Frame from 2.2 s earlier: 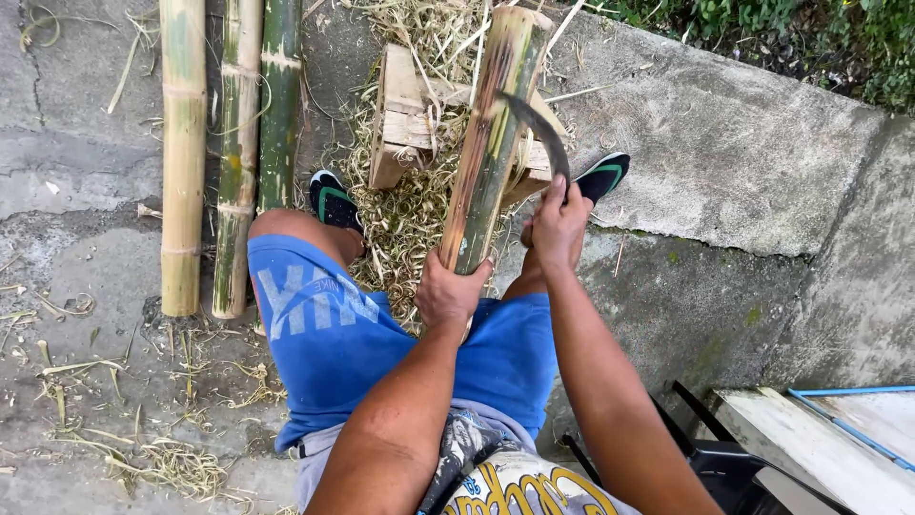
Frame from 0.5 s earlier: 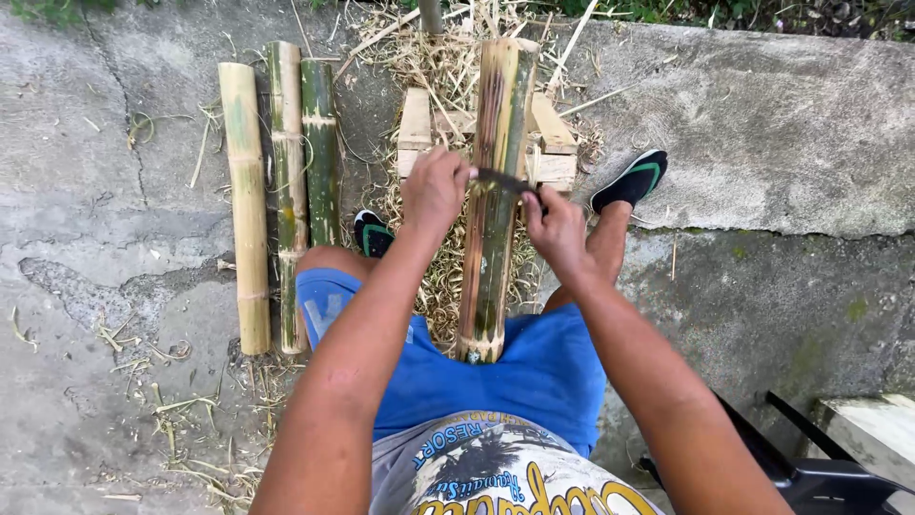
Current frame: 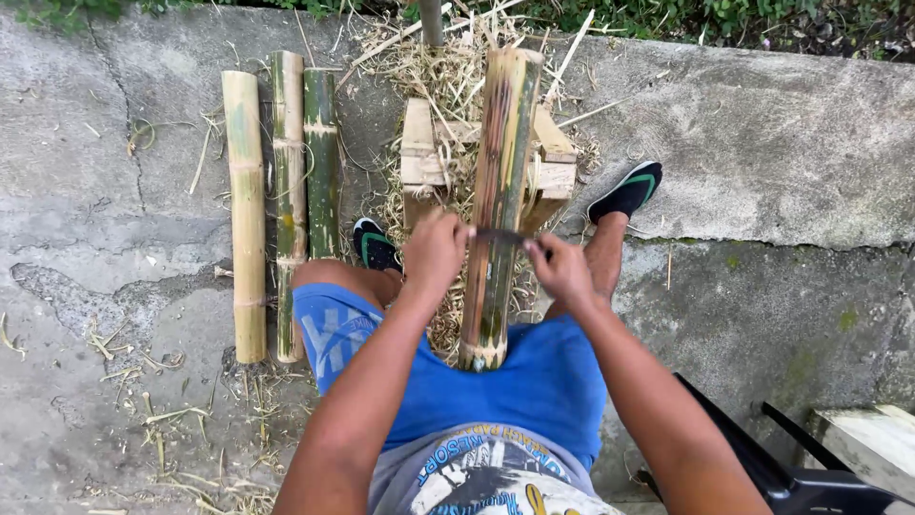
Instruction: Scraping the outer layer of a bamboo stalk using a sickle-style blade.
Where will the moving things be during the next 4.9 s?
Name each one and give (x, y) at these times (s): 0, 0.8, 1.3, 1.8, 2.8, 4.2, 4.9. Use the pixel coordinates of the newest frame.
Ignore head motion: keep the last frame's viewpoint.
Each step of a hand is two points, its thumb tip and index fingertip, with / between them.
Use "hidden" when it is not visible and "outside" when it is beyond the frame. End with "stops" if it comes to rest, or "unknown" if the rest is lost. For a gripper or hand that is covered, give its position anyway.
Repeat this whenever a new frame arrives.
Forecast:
curved sickle blade: (509, 237) (514, 110) (506, 232) (501, 257) (507, 153) (523, 80) (521, 142)
left hand: (465, 226)/(457, 233) (475, 97)/(463, 105) (471, 219)/(460, 226) (460, 250)/(454, 254) (465, 141)/(455, 152) (485, 72)/(476, 83) (480, 128)/(465, 137)
right hand: (529, 244)/(538, 255) (528, 119)/(541, 140) (522, 240)/(536, 253) (520, 264)/(535, 276) (525, 163)/(530, 180) (543, 97)/(546, 117) (534, 149)/(548, 167)

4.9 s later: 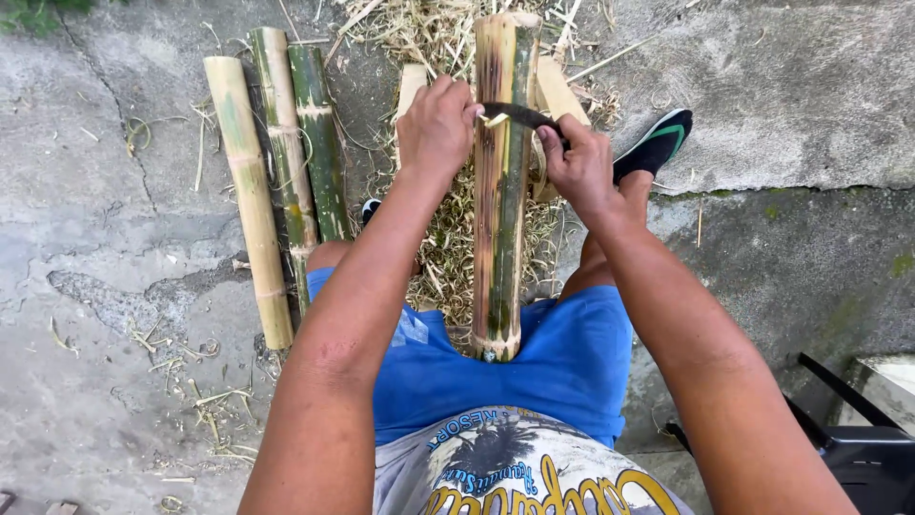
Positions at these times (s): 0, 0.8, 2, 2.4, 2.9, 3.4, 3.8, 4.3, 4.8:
curved sickle blade: (525, 116) (515, 316) (508, 256) (506, 346) (500, 239) (495, 320) (496, 340) (499, 339) (504, 199)
left hand: (477, 103)/(461, 114) (468, 323)/(458, 326) (465, 249)/(454, 257) (466, 345)/(455, 348) (463, 234)/(454, 237) (458, 322)/(449, 327) (459, 338)/(451, 342) (464, 342)/(455, 344) (465, 195)/(456, 199)
right hand: (540, 123)/(558, 142) (534, 319)/(542, 321) (524, 262)/(542, 275) (524, 351)/(536, 352) (517, 246)/(537, 255) (513, 325)/(529, 331) (517, 346)/(532, 346) (519, 344)/(532, 345) (525, 206)/(539, 215)

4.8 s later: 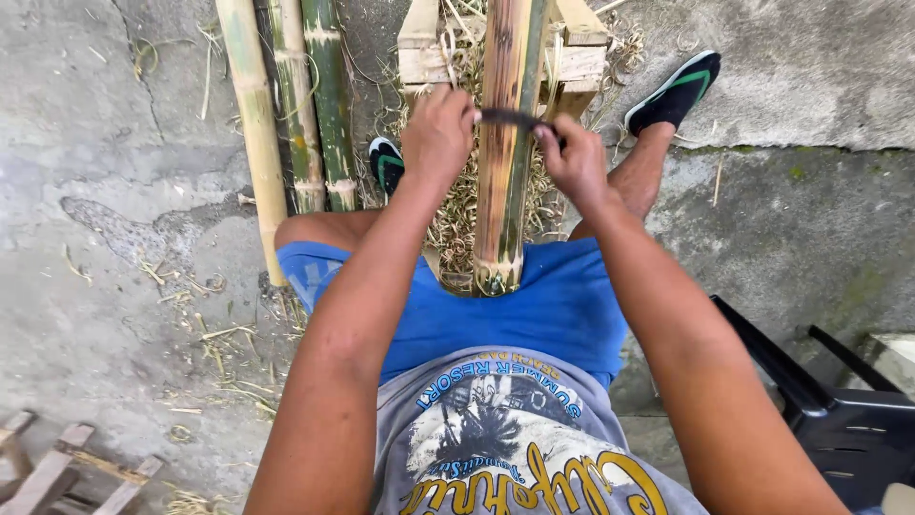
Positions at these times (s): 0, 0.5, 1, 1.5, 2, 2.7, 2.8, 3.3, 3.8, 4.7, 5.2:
curved sickle blade: (516, 119) (523, 88) (518, 230) (508, 266) (525, 120) (517, 240) (515, 258) (517, 203) (511, 237) (512, 242) (520, 213)
left hand: (474, 112)/(465, 117) (477, 77)/(461, 87) (473, 224)/(463, 230) (465, 271)/(459, 273) (485, 113)/(475, 121) (474, 239)/(465, 244) (472, 255)/(468, 262) (472, 208)/(465, 215) (466, 237)/(462, 241) (471, 236)/(465, 239) (480, 211)/(475, 208)
right hand: (539, 129)/(553, 141) (540, 96)/(558, 113) (533, 234)/(550, 243) (528, 272)/(542, 274) (546, 130)/(561, 140) (533, 240)/(547, 244) (531, 259)/(545, 261) (534, 207)/(547, 211) (530, 242)/(544, 245) (529, 246)/(545, 251) (537, 218)/(545, 220)

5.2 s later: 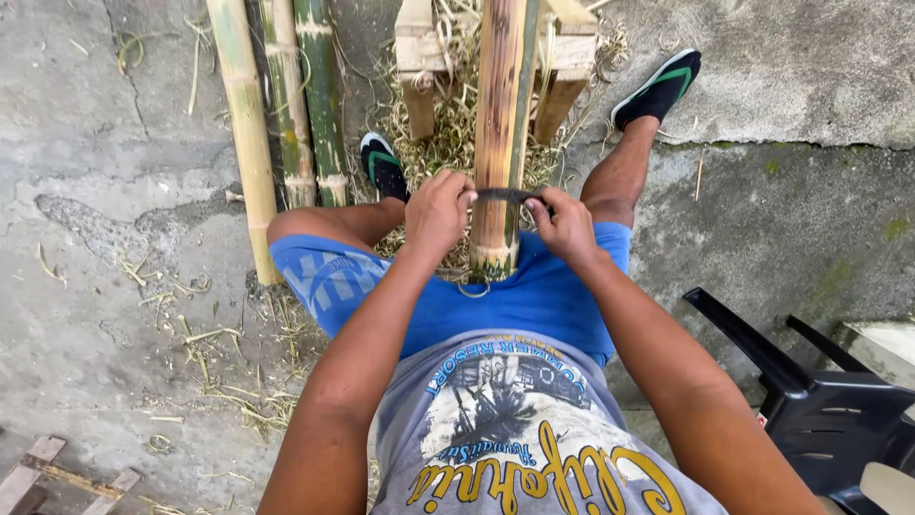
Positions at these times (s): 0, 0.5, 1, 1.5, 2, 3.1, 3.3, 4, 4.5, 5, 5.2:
curved sickle blade: (512, 196) outside outside outside outside (515, 242) (508, 206) (517, 105) (525, 20) (511, 183) (505, 252)
left hand: (474, 193)/(469, 190) outside outside outside outside (471, 248)/(469, 249) (466, 206)/(465, 206) unknown
right hand: (529, 201)/(537, 204) outside/(557, 8) outside outside outside/(554, 1) (530, 242)/(540, 241) (525, 211)/(537, 214) outside (545, 32)/(555, 53) (526, 189)/(541, 194) (521, 250)/(535, 251)

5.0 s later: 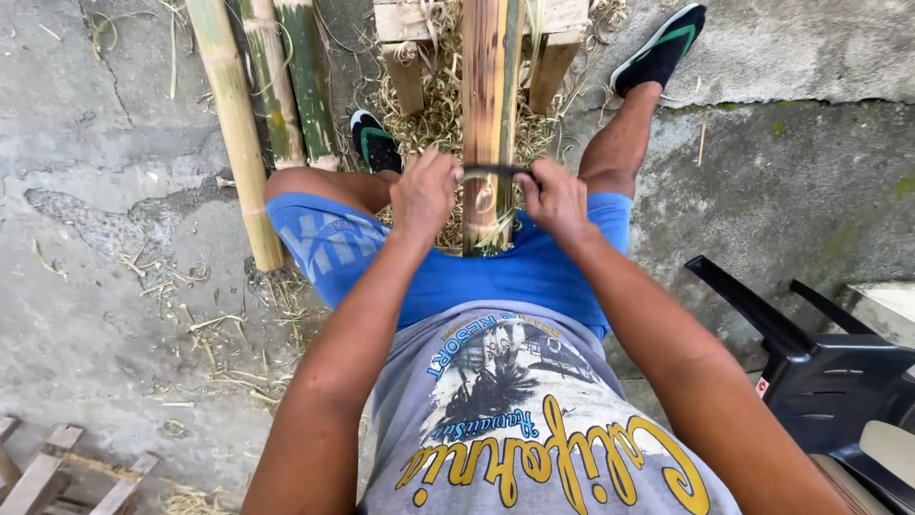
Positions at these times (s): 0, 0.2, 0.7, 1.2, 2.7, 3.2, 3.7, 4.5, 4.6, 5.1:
curved sickle blade: (502, 170) (498, 241) (502, 98) (501, 133) outside (485, 148) (490, 253) (644, 199) (652, 195) (603, 160)
partly scraped bamboo stalk: (489, 97) (489, 97) (489, 97) (489, 97) (489, 97) (489, 97) (489, 97) (489, 97) (517, 69) (503, 50)
left hand: (453, 169)/(452, 172) (452, 242)/(452, 244) (457, 95)/(454, 101) (456, 132)/(450, 137) outside (437, 140)/(436, 152) (446, 255)/(443, 254) (480, 211)/(425, 170) (503, 216)/(446, 171) (531, 156)/(457, 111)
right hand: (518, 176)/(533, 180) (514, 239)/(529, 240) (521, 107)/(537, 115) (517, 141)/(535, 149) outside (500, 154)/(519, 162) (512, 251)/(520, 247) (644, 230)/(623, 239) (651, 222)/(626, 230) (613, 191)/(587, 204)

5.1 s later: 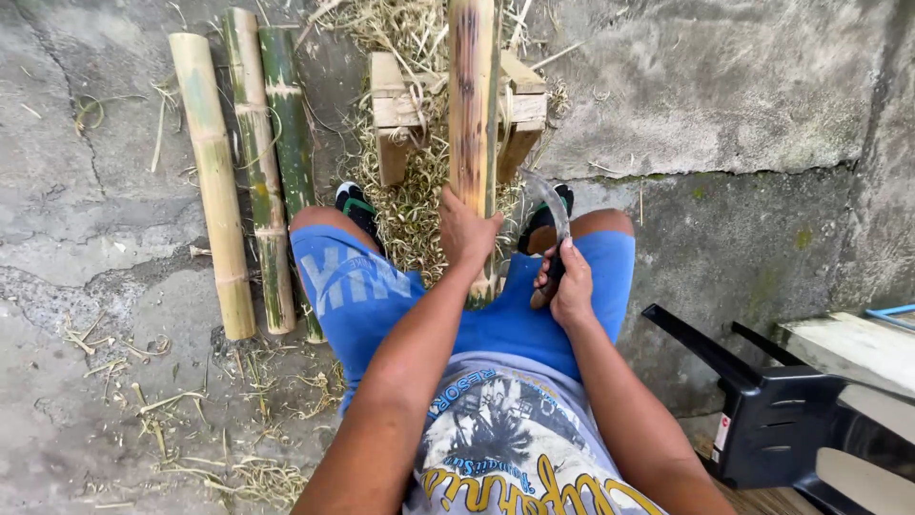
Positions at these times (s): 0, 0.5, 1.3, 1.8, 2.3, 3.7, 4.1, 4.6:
curved sickle blade: (560, 222) (560, 212) (590, 223) (599, 187) (621, 213) (604, 154) (520, 90) (499, 16)
partly scraped bamboo stalk: (473, 143) (465, 156) (505, 170) (505, 170) (505, 170) (486, 133) (491, 155) (491, 155)
left hand: (504, 220)/(440, 189) (479, 233)/(474, 203) outside (624, 322)/(616, 312) outside (516, 177)/(465, 122) (463, 83)/(451, 60) (462, 11)/(455, 15)
right hand: (572, 245)/(552, 258) (571, 231)/(551, 245) (598, 248)/(575, 255) (620, 197)/(588, 210) (639, 227)/(605, 235) (612, 184)/(590, 193) (540, 107)/(546, 127) (516, 23)/(531, 43)

